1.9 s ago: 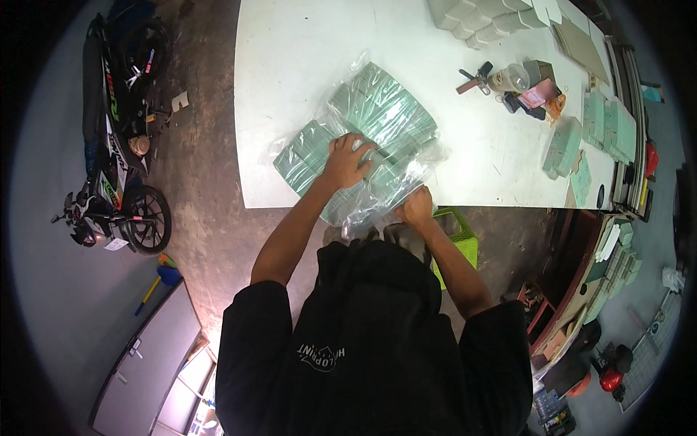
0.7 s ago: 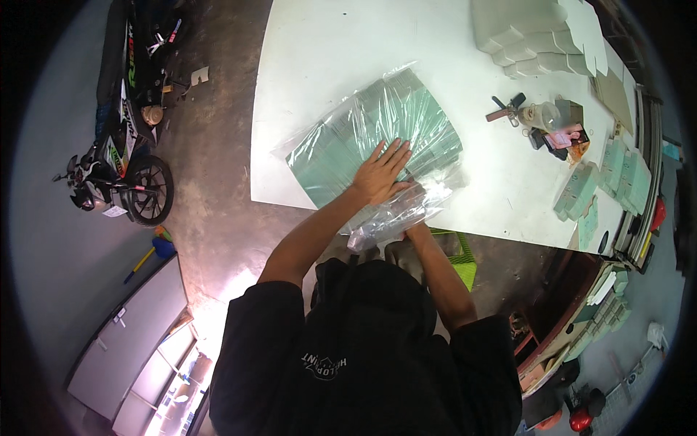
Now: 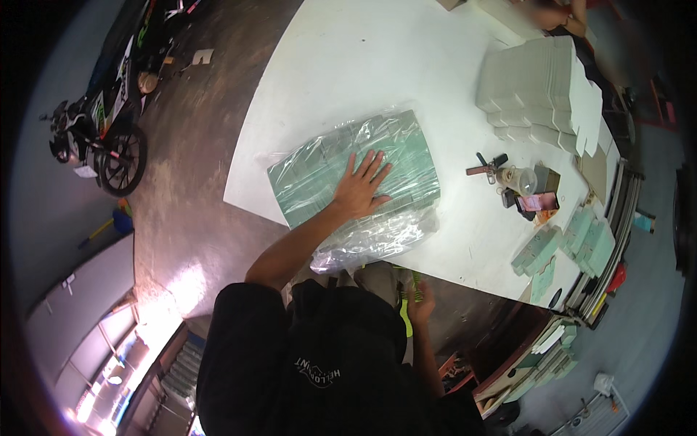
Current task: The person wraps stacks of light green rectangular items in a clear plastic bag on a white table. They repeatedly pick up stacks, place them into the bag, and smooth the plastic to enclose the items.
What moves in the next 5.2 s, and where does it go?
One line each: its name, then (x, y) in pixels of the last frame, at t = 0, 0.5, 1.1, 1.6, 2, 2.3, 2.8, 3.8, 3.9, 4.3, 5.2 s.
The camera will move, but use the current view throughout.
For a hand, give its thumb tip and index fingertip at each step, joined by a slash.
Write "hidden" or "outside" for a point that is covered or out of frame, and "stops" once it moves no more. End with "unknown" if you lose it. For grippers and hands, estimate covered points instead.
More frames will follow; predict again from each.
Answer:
clear plastic bag of green cartons: (357, 183) (354, 186) (359, 190) (357, 186) (356, 184) (359, 183) (360, 182) (361, 178) (364, 178) (357, 179) (371, 217)
left hand: (391, 199)/(391, 165) (332, 202)/(314, 171) (331, 252)/(330, 218) (329, 244)/(332, 213) (327, 242)/(333, 213) (338, 234)/(335, 199) (365, 213)/(373, 178) (364, 213)/(368, 177) (365, 212)/(367, 177) (340, 209)/(324, 176) (351, 245)/(335, 215)
right hand: (411, 287)/(423, 279) (393, 170)/(401, 140) (405, 199)/(411, 166) (404, 195)/(412, 163) (397, 190)/(406, 159) (459, 221)/(474, 215) (326, 232)/(342, 218) (394, 217)/(407, 208) (405, 235)/(418, 228) (422, 192)/(440, 172) (409, 223)/(412, 195)

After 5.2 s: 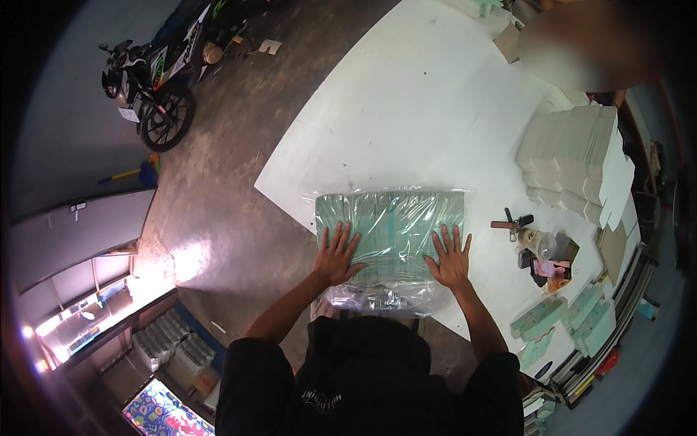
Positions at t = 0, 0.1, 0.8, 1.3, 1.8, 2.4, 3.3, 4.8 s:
clear plastic bag of green cartons: (390, 244) (389, 247) (399, 225) (398, 224) (388, 240) (394, 229) (408, 216) (410, 215)
left hand: (364, 266)/(356, 233) (364, 271)/(356, 238) (344, 254)/(357, 217) (335, 244)/(355, 216) (331, 257)/(346, 235) (339, 246)/(356, 224) (336, 253)/(345, 226) (408, 296)/(407, 286)
right hand: (425, 259)/(435, 233) (424, 263)/(434, 236) (422, 261)/(444, 226) (413, 271)/(441, 242) (401, 288)/(422, 265) (408, 279)/(428, 257) (415, 304)/(434, 290) (493, 349)/(492, 350)

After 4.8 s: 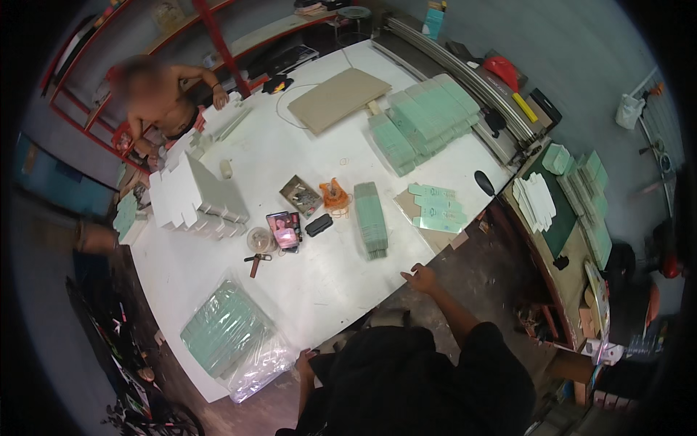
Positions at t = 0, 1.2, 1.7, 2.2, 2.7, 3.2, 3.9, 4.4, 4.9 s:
clear plastic bag of green cartons: (234, 338) (234, 338) (234, 338) (234, 338) (234, 338) (234, 338) (231, 340) (220, 348) (211, 351)
stack of light green flat cartons: (414, 122) (421, 111) (419, 114) (411, 121) (430, 190) (394, 291) (336, 381) (282, 397) (245, 365)
left hand: (312, 352)/(310, 348) (409, 328)/(404, 334) (396, 292)/(385, 300) (408, 322)/(400, 330) (379, 334)/(371, 331) (334, 354)/(331, 354) (259, 382)/(251, 372) (242, 383)/(237, 375) (248, 395)/(244, 389)
right hand: (398, 277)/(410, 272) (404, 137)/(419, 108) (405, 137)/(419, 108) (403, 132)/(417, 105) (449, 186)/(432, 189) (417, 280)/(393, 287) (354, 380)/(327, 360) (291, 402)/(279, 366) (255, 376)/(261, 354)

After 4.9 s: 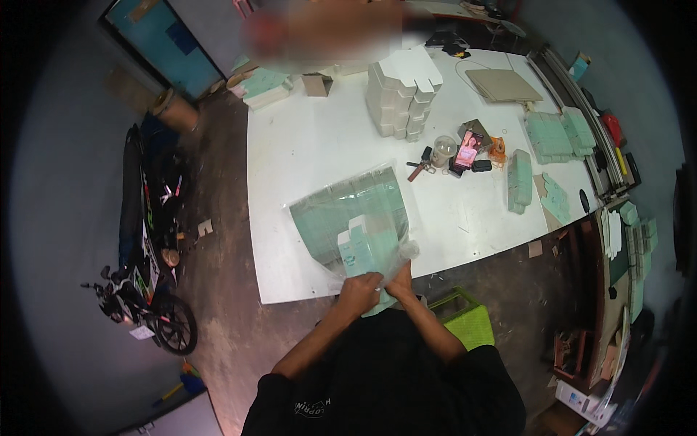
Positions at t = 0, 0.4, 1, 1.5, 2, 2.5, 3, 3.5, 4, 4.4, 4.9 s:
stack of light green flat cartons: (368, 259) (364, 250) (357, 220) (359, 217) (354, 219) (355, 220) (359, 224) (355, 221) (356, 217) (361, 211) (371, 203)
left hand: (375, 287)/(379, 276) (370, 286)/(374, 277) (365, 293)/(367, 287) (366, 281)/(366, 274) (367, 273)/(366, 264) (373, 272)/(370, 264) (357, 298)/(354, 279) (345, 260)/(336, 245) (333, 276)/(319, 264) (338, 279)/(347, 262) (337, 293)/(350, 275)
right hand: (373, 275)/(390, 254) (368, 270)/(386, 259) (345, 239)/(379, 206) (350, 201)/(385, 192) (349, 197)/(380, 187) (347, 198)/(371, 181) (364, 223)/(392, 213) (349, 245)/(377, 209) (347, 244)/(376, 203) (351, 237)/(379, 203) (361, 226)/(386, 192)

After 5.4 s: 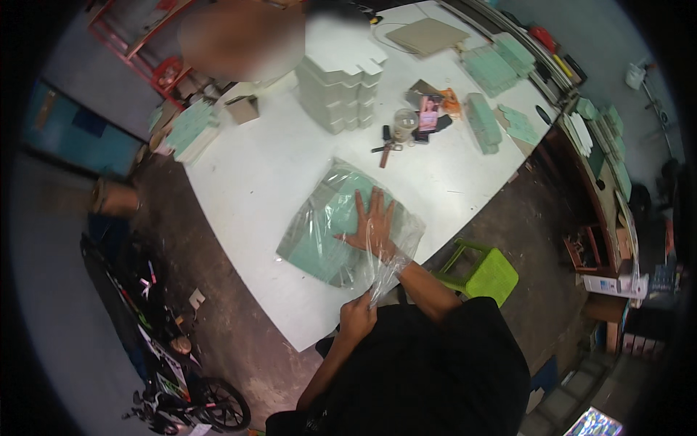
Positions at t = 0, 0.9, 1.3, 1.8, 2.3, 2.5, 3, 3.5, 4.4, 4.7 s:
stack of light green flat cartons: hidden (515, 55) (515, 55) (511, 60) (510, 62) (508, 63) (530, 100) (503, 199) (388, 281) (372, 275)
left hand: (374, 304)/(372, 285) (414, 200)/(382, 185) (484, 161)/(466, 151) (471, 164)/(452, 158) (474, 166)/(457, 162) (472, 173)/(455, 169) (463, 218)/(445, 221) (426, 265)/(418, 277) (382, 315)/(373, 316) (389, 316)/(384, 319)
right hand: (343, 234)/(362, 190) (491, 149)/(494, 147) (509, 70)/(522, 52) (509, 63)/(513, 47) (507, 66)/(510, 48) (506, 67)/(507, 48) (535, 96)/(525, 94) (516, 200)/(478, 184) (383, 289)/(374, 243) (364, 293)/(365, 242)

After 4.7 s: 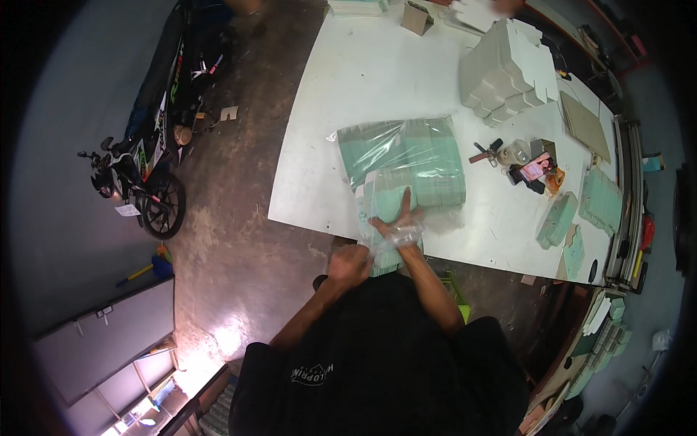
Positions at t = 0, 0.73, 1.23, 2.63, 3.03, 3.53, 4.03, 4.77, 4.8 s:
clear plastic bag of green cartons: (401, 174) (392, 171) (392, 171) (413, 188) (409, 179) (414, 175) (410, 176) (409, 171) (407, 169)
stack of light green flat cartons: (390, 218) (374, 175) (371, 171) (394, 202) (386, 186) (389, 180) stops
left hand: (370, 259)/(365, 257) (367, 261)/(367, 255) (348, 185)/(344, 188) (346, 144)/(338, 138) (350, 137)/(345, 143) (361, 124)/(358, 142) (354, 125)/(355, 142) (350, 131)/(348, 138) (348, 132)/(347, 139)
right hand: (371, 224)/(410, 191) (358, 183)/(392, 156) (361, 170)/(400, 159) (419, 242)/(417, 227) (412, 225)/(418, 216) (441, 210)/(449, 202) (429, 219)/(439, 208) (412, 211)/(408, 201) (409, 211)/(409, 202)

